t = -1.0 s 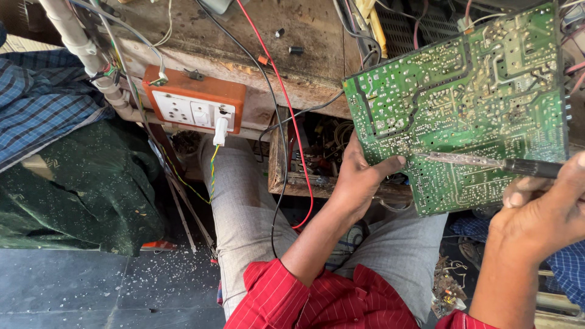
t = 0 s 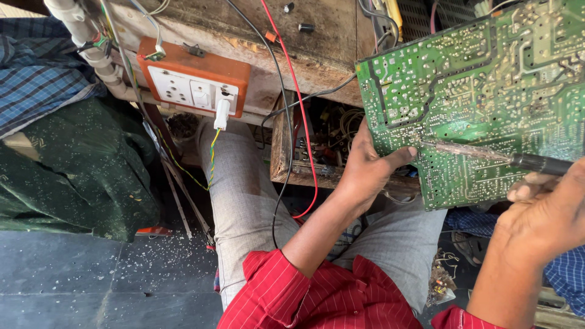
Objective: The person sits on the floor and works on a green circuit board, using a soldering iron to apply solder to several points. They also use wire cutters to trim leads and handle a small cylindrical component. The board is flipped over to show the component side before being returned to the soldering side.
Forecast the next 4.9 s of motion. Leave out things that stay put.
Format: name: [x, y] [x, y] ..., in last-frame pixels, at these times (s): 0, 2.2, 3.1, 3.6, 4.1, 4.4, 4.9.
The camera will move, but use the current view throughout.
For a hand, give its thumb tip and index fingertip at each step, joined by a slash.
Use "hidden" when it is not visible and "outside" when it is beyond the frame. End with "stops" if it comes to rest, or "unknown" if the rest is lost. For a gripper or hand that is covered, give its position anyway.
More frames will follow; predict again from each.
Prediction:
soldering iron with black handle: [512, 160] hidden hidden [497, 197] [495, 172] [503, 151] [534, 171]
green solder wire spool: hidden hidden hidden [467, 240] [411, 220] [398, 215] [377, 176]
left hand: [414, 152]/[399, 114] [358, 130]/[347, 96] [481, 275]/[474, 251] [509, 259]/[495, 218] [450, 236]/[425, 221] [429, 215]/[415, 207] [395, 163]/[385, 162]
right hand: [579, 174]/[551, 183] [583, 219]/[582, 207] [550, 114]/[575, 93] [462, 251]/[498, 240] [460, 226]/[491, 214] [474, 210]/[500, 192] outside/[580, 194]

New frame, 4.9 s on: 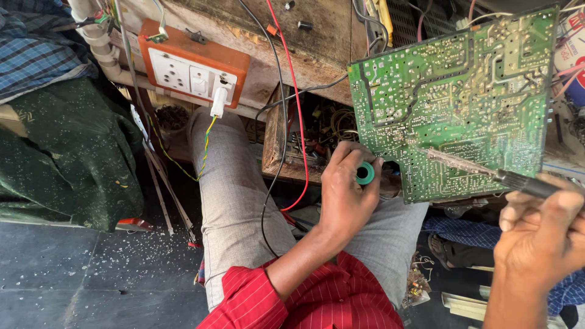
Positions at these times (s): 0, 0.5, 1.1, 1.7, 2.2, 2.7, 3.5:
soldering iron with black handle: [498, 175] [483, 165] [482, 166] stops
right hand: [561, 205]/[535, 197] [542, 180]/[515, 185] [533, 185]/[515, 185] [536, 190]/[515, 190] [538, 194]/[512, 195] stops

